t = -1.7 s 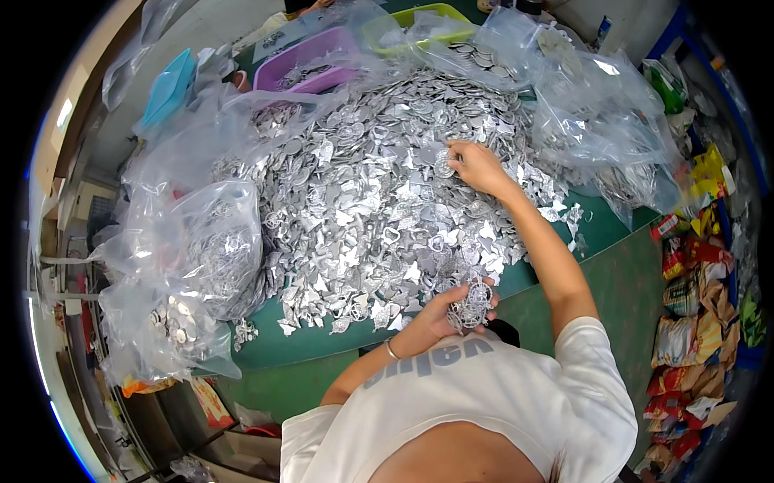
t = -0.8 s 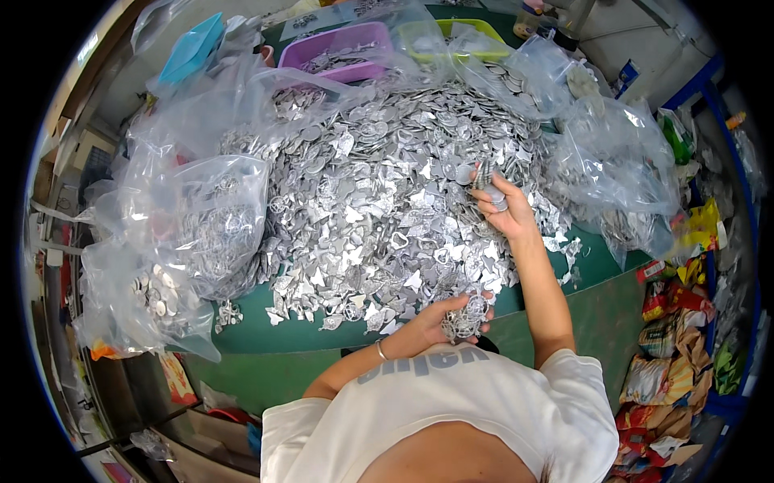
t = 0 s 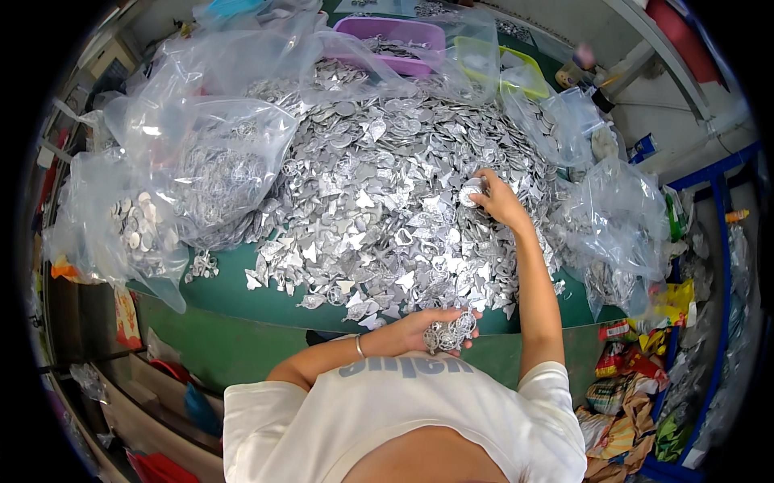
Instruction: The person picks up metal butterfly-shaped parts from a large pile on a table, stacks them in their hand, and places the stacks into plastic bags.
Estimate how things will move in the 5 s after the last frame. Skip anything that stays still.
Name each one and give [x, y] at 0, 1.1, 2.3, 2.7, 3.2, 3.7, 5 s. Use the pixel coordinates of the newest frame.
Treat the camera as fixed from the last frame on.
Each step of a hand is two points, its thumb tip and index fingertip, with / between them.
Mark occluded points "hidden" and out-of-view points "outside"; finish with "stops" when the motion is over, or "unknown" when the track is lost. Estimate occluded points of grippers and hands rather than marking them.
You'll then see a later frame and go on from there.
bunch of openwork metal pendants: [450, 333] [451, 336] [389, 355] [386, 341] [380, 304] [332, 332] [381, 323]
stack of round metal discs: [473, 192] [492, 231] [217, 225] [399, 274] [428, 279] [245, 295] hidden
left hand: [458, 311]/[478, 318] [461, 316]/[480, 321] [396, 342]/[415, 339] [382, 314]/[404, 310] [364, 275]/[384, 268] [319, 307]/[333, 298] [377, 305]/[403, 296]
right hand: [471, 198]/[478, 180] [491, 207]/[477, 205] [195, 210]/[192, 220] [416, 229]/[378, 240] [441, 254]/[423, 246] [222, 263]/[221, 272] [377, 189]/[370, 167]

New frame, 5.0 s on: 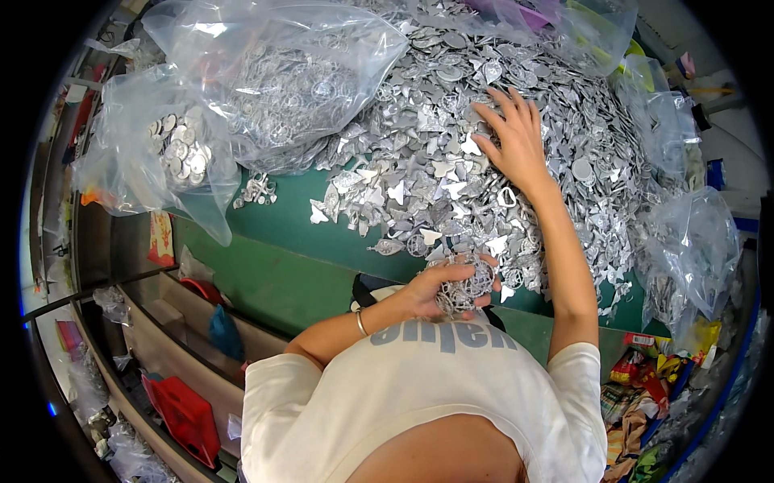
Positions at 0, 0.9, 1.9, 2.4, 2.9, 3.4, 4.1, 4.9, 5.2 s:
bunch of openwork metal pendants: [464, 287] [463, 286] [458, 288] [457, 290] [453, 284] [455, 286] [458, 287] [514, 270] [511, 260]
stack of round metal discs: hidden hidden [567, 156] [501, 127] [483, 117] [541, 144] [521, 90] [458, 45] [494, 48]
left hand: [466, 267]/[491, 261] [472, 264]/[494, 264] [469, 266]/[491, 265] [469, 266]/[490, 267] [463, 261]/[486, 262] [466, 263]/[490, 264] [468, 264]/[491, 265] [534, 251]/[547, 257] [529, 241]/[544, 248]
right hand: [481, 137]/[479, 111] [486, 118]/[503, 105] [571, 137]/[568, 136] [492, 112]/[492, 104] [471, 112]/[489, 105] [538, 113]/[530, 115] [515, 80]/[509, 71] [459, 51]/[454, 38] [490, 45]/[480, 45]

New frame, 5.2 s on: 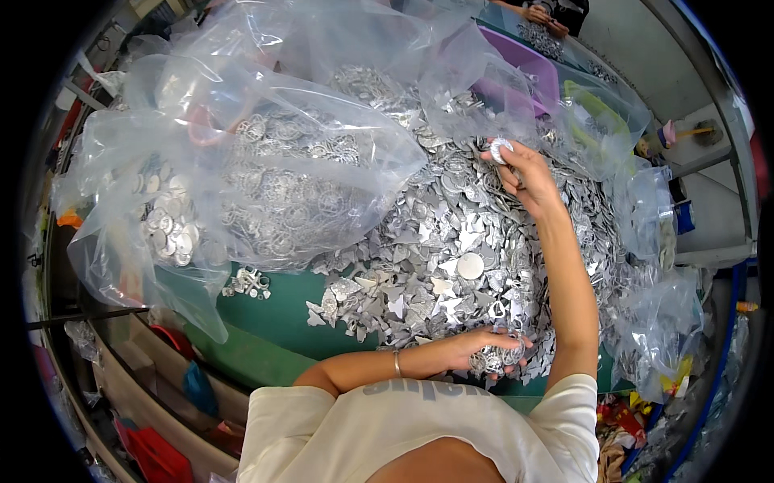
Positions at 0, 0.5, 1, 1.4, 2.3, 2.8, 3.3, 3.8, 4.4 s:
stack of round metal discs: [502, 152] [474, 141] [510, 158] [539, 199] [528, 190] [530, 186] [530, 185] [555, 192] [539, 183]
left hand: [515, 343]/[527, 345] [511, 359]/[522, 361] [512, 362]/[522, 364] [508, 360]/[517, 363] stops
right hand: [499, 149]/[488, 147] [476, 153]/[471, 145] [508, 150]/[504, 153] [534, 192]/[530, 197] [527, 191]/[530, 177] [521, 193]/[529, 179] [522, 192]/[534, 182] [555, 185]/[551, 183] [537, 182]/[539, 171]

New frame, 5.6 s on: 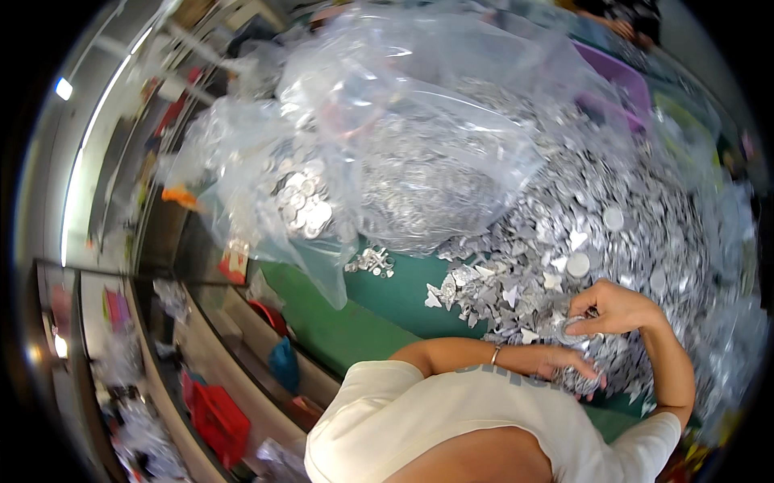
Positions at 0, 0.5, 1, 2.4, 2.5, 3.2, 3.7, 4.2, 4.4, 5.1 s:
stack of round metal discs: [573, 327] [300, 232] hidden hidden hidden hidden hidden hidden hidden hidden
few round metal medallions: hidden hidden [612, 217] [617, 206] [614, 202] [623, 191] [635, 193] [660, 198] [634, 185] [657, 215]
left hand: [594, 377]/[598, 384] [584, 378]/[603, 378] [603, 363]/[611, 376] [590, 373]/[594, 383] stops
right hand: [573, 333]/[581, 326] [311, 229]/[319, 243] [618, 230]/[617, 215] [612, 204]/[625, 211] [611, 201]/[623, 210] [618, 198]/[625, 184] [634, 194]/[640, 192] [660, 192]/[664, 195] [635, 191]/[639, 183] [661, 205]/[655, 201]

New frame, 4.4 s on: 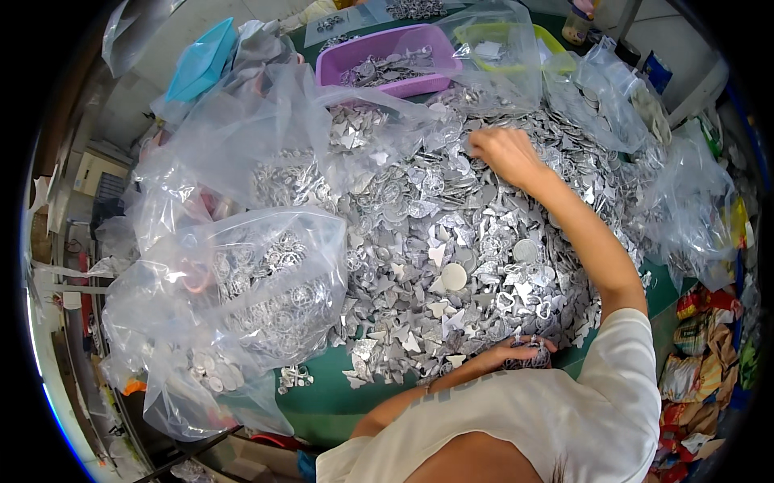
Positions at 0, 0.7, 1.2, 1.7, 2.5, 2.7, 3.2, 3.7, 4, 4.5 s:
bunch of openwork metal pendants: [527, 356] [528, 355] [526, 359] [538, 381] [533, 378] [533, 372] [516, 357] [508, 355] stops
few round metal medallions: [475, 145] [518, 156] [564, 223] [592, 243] [592, 244] [592, 281] [573, 327] [554, 323] [564, 283] [606, 283]
left hand: [537, 353]/[551, 350] [537, 352]/[550, 349] [534, 354]/[548, 350] [551, 378]/[558, 372] [538, 357]/[551, 351] [533, 352]/[548, 342] [504, 335]/[519, 318] [493, 335]/[508, 319] stops
right hand: [480, 150]/[479, 139] [516, 143]/[507, 144] [562, 215]/[560, 212] [598, 235]/[598, 231] [589, 228]/[582, 227] [601, 258]/[583, 254] [576, 312]/[559, 306] [559, 304]/[550, 308] [571, 297]/[564, 262] [619, 260]/[606, 261]

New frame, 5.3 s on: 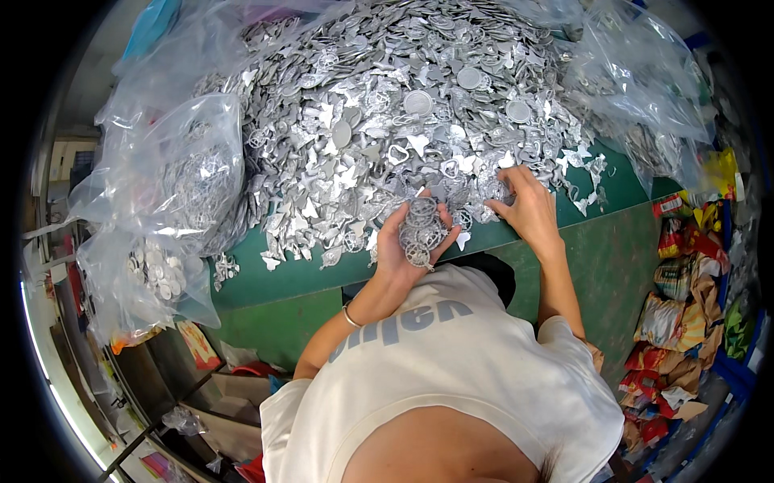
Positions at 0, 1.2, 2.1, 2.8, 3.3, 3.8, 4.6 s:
bunch of openwork metal pendants: [422, 231] [422, 230] [421, 231] [417, 222] [306, 211] [142, 160] hidden
few round metal medallions: [504, 193] [532, 144] [500, 107] [472, 183] [473, 194] [452, 203] [445, 199]
left hand: [402, 202]/[424, 191] [405, 203]/[426, 192] [407, 204]/[427, 193] [393, 200]/[413, 176] [276, 190]/[289, 169] [121, 170]/[127, 158] [268, 213]/[279, 186]
right hand: [496, 199]/[505, 178] [527, 142]/[530, 130] [494, 101]/[502, 101] [486, 139]/[456, 147] [477, 157]/[461, 167] [448, 172]/[438, 174] [454, 168]/[433, 164]

